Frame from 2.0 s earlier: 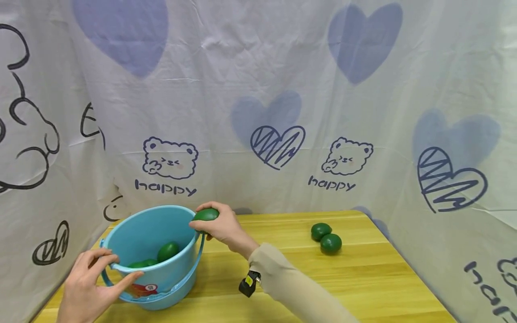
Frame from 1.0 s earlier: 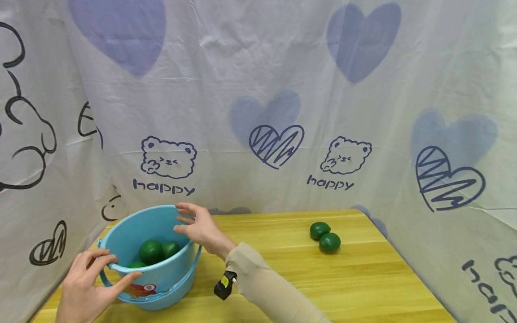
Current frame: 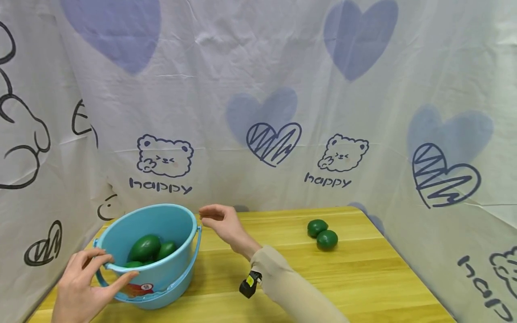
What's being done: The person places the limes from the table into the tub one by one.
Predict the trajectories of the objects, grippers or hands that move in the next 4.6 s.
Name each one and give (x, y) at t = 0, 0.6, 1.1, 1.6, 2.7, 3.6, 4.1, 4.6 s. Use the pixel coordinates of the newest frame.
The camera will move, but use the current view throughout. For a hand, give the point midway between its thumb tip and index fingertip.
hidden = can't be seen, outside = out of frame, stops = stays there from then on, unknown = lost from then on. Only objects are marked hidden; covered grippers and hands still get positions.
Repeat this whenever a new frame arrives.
right hand: (202, 213) (232, 221) (260, 226) (289, 225) (329, 229) (320, 233) stops

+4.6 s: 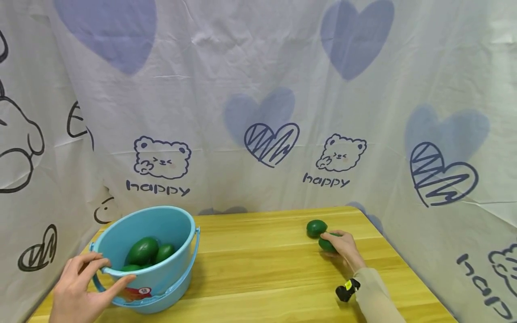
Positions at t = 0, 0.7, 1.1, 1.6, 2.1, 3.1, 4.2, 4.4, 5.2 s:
green lime: (329, 243) (314, 241) (302, 240) (284, 240) (264, 236) (228, 228) (181, 221) (177, 221) (172, 247)
right hand: (319, 230) (304, 230) (290, 228) (273, 228) (254, 223) (219, 220) (175, 217) (172, 217) (190, 215)

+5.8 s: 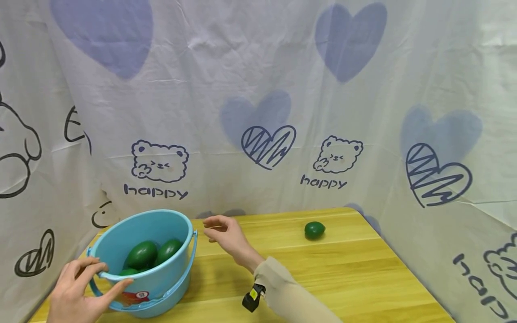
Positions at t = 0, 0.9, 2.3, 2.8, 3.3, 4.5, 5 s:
green lime: (314, 230) (314, 230) (314, 230) (314, 230) (313, 230) (310, 233) (303, 234)
right hand: (204, 223) (234, 228) (295, 230) (311, 228) (315, 223) (305, 224) (294, 224)

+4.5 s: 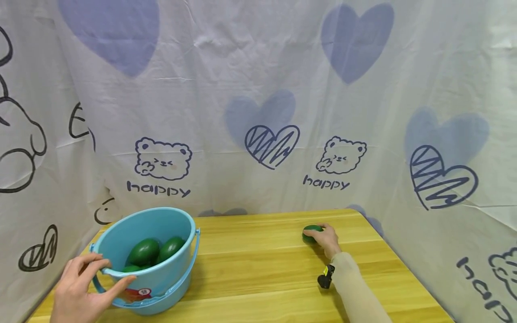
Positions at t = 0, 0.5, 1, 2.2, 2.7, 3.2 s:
green lime: (313, 233) (306, 234) (291, 231) (238, 227) (211, 222) (190, 223)
right hand: (307, 224) (296, 225) (279, 223) (225, 221) (199, 218) (180, 221)

